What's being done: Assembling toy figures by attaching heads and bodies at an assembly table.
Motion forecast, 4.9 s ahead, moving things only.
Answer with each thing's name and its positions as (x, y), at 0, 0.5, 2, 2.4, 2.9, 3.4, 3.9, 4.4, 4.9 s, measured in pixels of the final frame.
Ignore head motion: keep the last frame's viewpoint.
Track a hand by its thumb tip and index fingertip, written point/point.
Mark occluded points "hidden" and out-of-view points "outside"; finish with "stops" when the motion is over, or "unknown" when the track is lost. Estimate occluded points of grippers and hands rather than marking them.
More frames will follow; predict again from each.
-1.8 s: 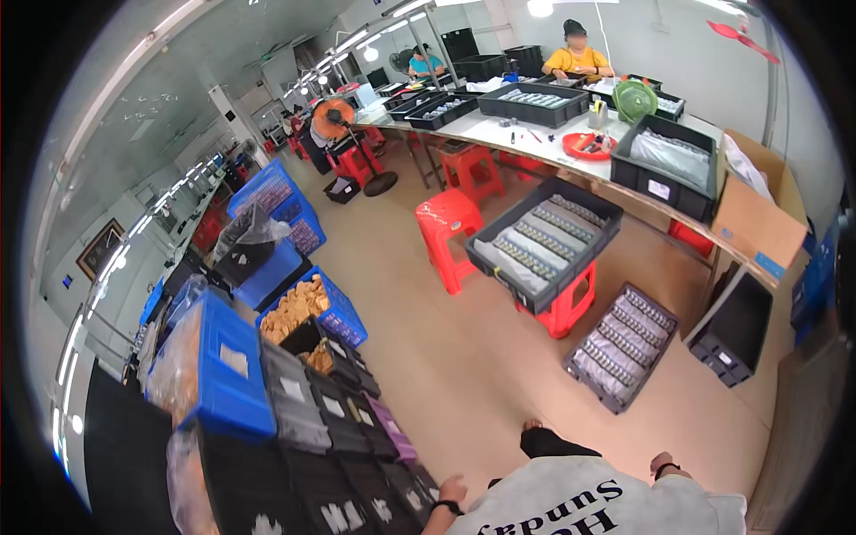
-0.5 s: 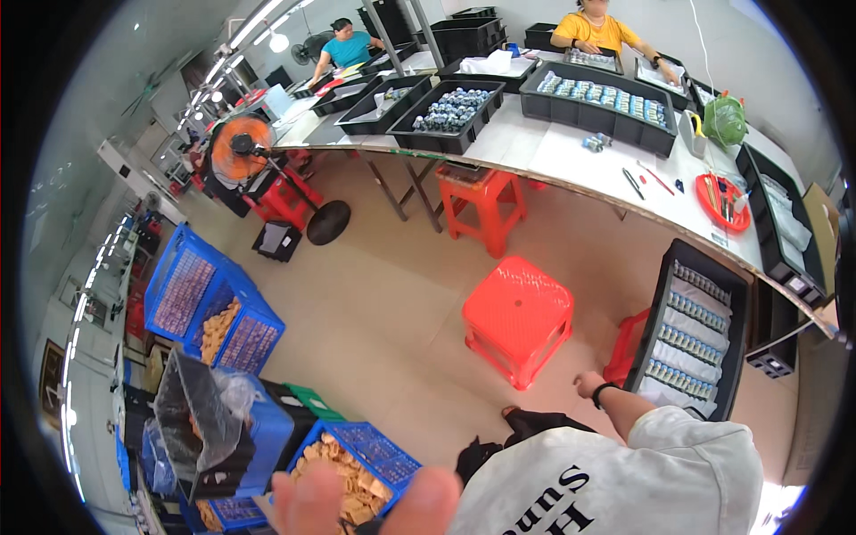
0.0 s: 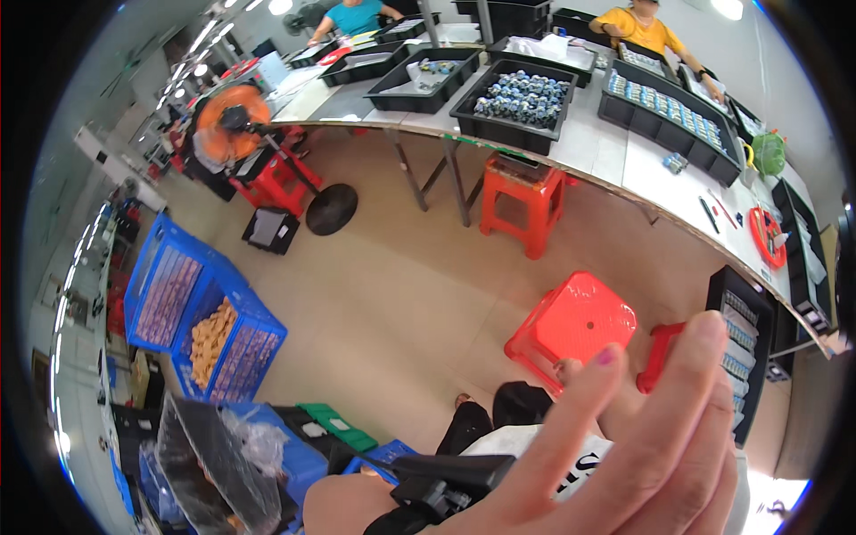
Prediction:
blue-haired toy figure: hidden hidden (662, 167) (662, 167) (662, 167) (657, 167) (656, 198) stops
small red and gray sanding block: hidden hidden (708, 210) (708, 210) (708, 210) (708, 210) (698, 204) (686, 197) (681, 200)
left hand: outside (648, 291)/(665, 271) (542, 236)/(540, 242) (555, 257)/(555, 257) (631, 187)/(633, 199) (642, 189)/(641, 182) (655, 201)/(653, 193) (654, 210)/(654, 198) (659, 212)/(657, 201)
right hand: (552, 369)/(548, 365) (531, 403)/(530, 398) (641, 258)/(633, 269) (648, 308)/(645, 310) (692, 208)/(690, 199) (662, 174)/(661, 170) (703, 208)/(704, 201) (691, 199)/(684, 197) (683, 201)/(678, 200)

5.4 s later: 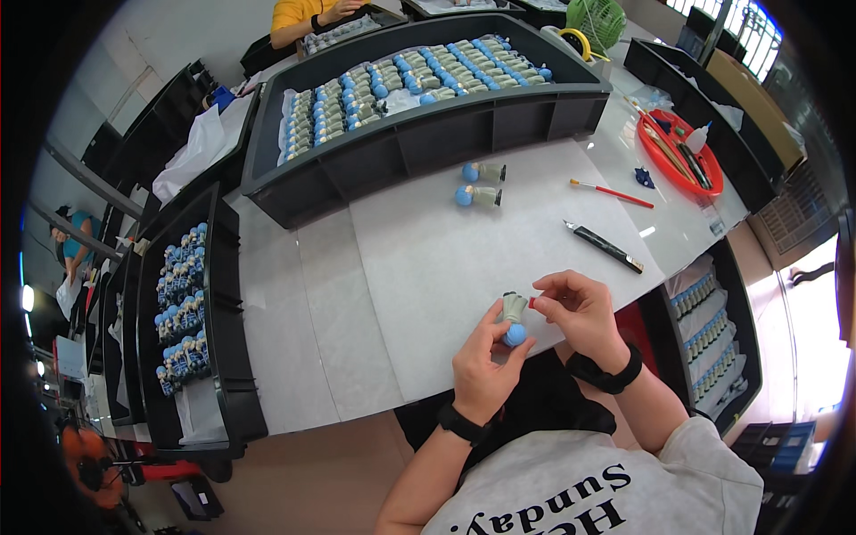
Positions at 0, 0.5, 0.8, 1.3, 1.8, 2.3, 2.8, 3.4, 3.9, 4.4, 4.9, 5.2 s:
small red and gray sanding block: (535, 302) (520, 303) hidden hidden hidden hidden hidden hidden hidden hidden hidden (603, 261)
right hand: (537, 304)/(535, 289) (524, 301)/(535, 291) (522, 303)/(539, 294) (524, 295)/(542, 288) (522, 295)/(541, 289) (526, 300)/(542, 295) (526, 300)/(544, 293) (529, 302)/(546, 294) (533, 289)/(554, 281) (530, 301)/(550, 292) (531, 304)/(553, 296) (616, 262)/(628, 251)

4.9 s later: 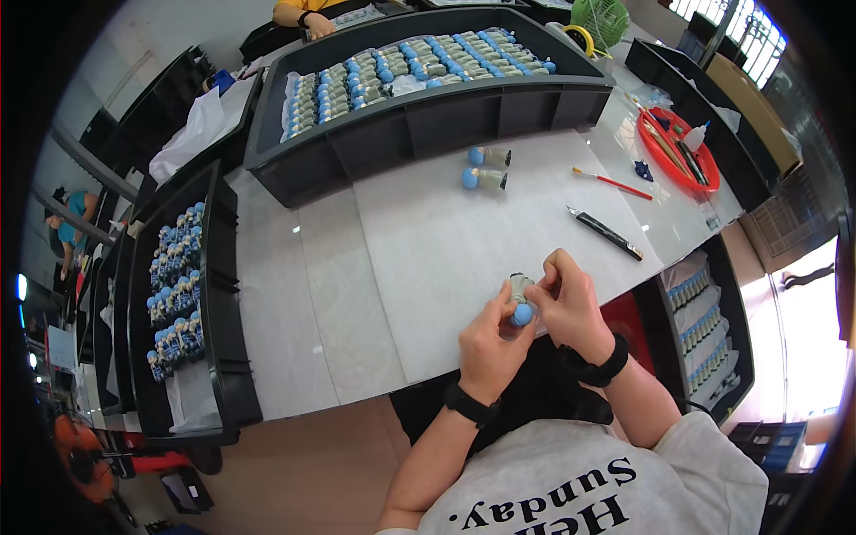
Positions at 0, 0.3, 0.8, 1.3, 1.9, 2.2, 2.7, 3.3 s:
blue-haired toy figure: (520, 301) (518, 299) (519, 303) (502, 297) (486, 292) (488, 291) (508, 294) (511, 300)
small red and gray sanding block: hidden (607, 246) (609, 229) (612, 214) (612, 214) (612, 214) (612, 214) (556, 266)
left hand: (533, 319)/(512, 312) (530, 319)/(515, 307) (506, 313)/(501, 278) (488, 306)/(483, 272) (467, 294)/(465, 268) (472, 291)/(469, 271) (501, 305)/(489, 282) (524, 319)/(504, 299)
right hand: (536, 287)/(557, 279) (619, 248)/(631, 238) (612, 197)/(609, 189) (527, 305)/(512, 286) (499, 329)/(501, 276) (504, 321)/(505, 277) (622, 212)/(614, 189) (563, 266)/(555, 254)

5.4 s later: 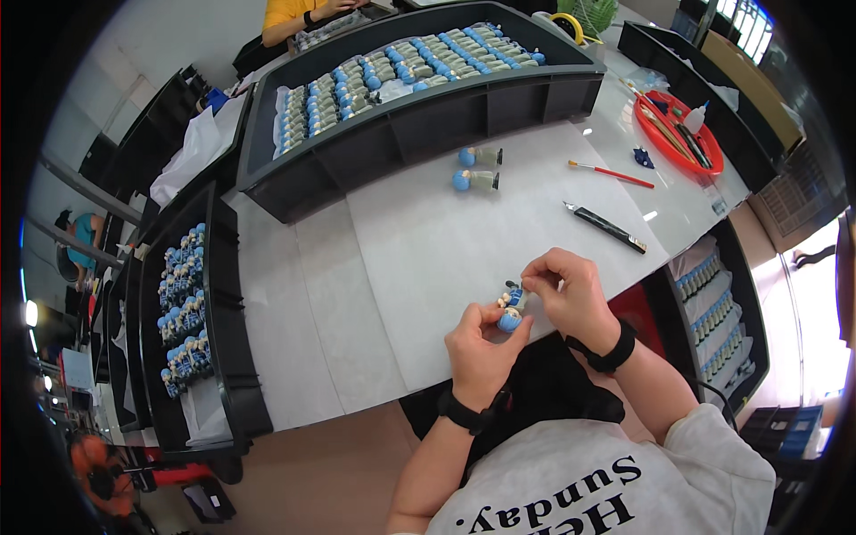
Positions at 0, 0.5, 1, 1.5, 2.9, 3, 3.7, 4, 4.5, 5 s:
blue-haired toy figure: (511, 308) (511, 305) (513, 304) (501, 305) (494, 297) (495, 299) (555, 296) (730, 279) (749, 380) (720, 392)
small red and gray sanding block: (526, 285) (587, 237) (631, 200) (624, 213) stops
left hand: (527, 319)/(503, 316) (525, 320)/(502, 313) (503, 317)/(495, 287) (483, 309)/(480, 278) (477, 298)/(478, 277) (476, 298)/(477, 277) (470, 317)/(470, 294) (460, 311)/(457, 292) (455, 301)/(446, 283) (457, 297)/(447, 282)
right hand: (532, 281)/(531, 276) (549, 264)/(550, 258) (639, 207)/(634, 191) (529, 297)/(507, 293) (516, 330)/(520, 272) (516, 330)/(519, 273) (567, 309)/(560, 282) (730, 293)/(736, 280) (743, 382)/(750, 380) (715, 394)/(719, 395)

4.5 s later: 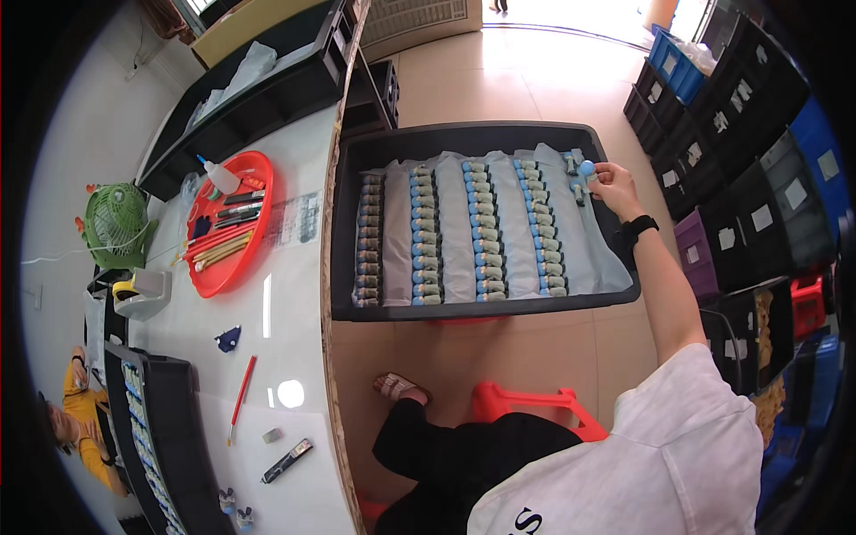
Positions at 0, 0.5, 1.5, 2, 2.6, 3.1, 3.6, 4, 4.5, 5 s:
blue-haired toy figure: (588, 173) (583, 210) hidden hidden hidden hidden hidden hidden hidden hidden
blue-haired toy figure: (227, 502) (227, 502) (227, 502) (226, 487) outside outside outside outside outside outside
small red and gray sanding block: (273, 435) (273, 435) (273, 435) (273, 435) (273, 435) (263, 446) outside outside hidden hidden
right hand: (587, 186)/(589, 170) (583, 218)/(587, 210) (391, 212)/(374, 198) (227, 475)/(216, 472) (299, 522)/(281, 518) (269, 449)/(258, 446) outside outside outside (323, 534)/outside

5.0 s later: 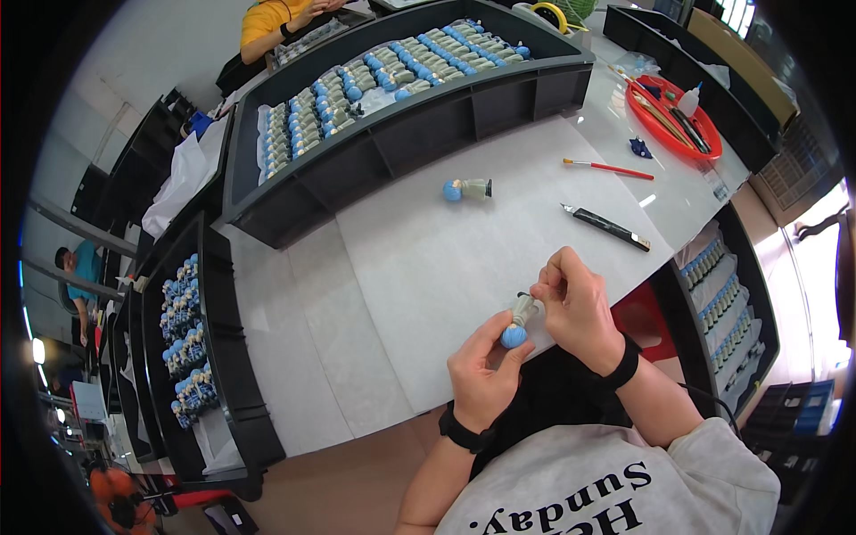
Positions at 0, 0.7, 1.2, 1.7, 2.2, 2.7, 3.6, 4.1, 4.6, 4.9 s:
blue-haired toy figure: (518, 322) (523, 330) (532, 331) (533, 322) (532, 323) (534, 322) (527, 323) (520, 326) stops
left hand: (525, 342)/(509, 315) (528, 347)/(516, 320) (541, 350)/(520, 319) (546, 340)/(522, 309) (547, 341)/(523, 310) (545, 341)/(521, 311) (536, 342)/(517, 312) (531, 346)/(513, 315) stops
right hand: (540, 292)/(553, 284) (542, 309)/(556, 307) (548, 301)/(567, 301) (552, 290)/(573, 292) (553, 290)/(573, 292) (550, 290)/(568, 289) (557, 274)/(581, 275) (541, 293)/(566, 295) (533, 300)/(549, 301) (531, 292)/(551, 295)

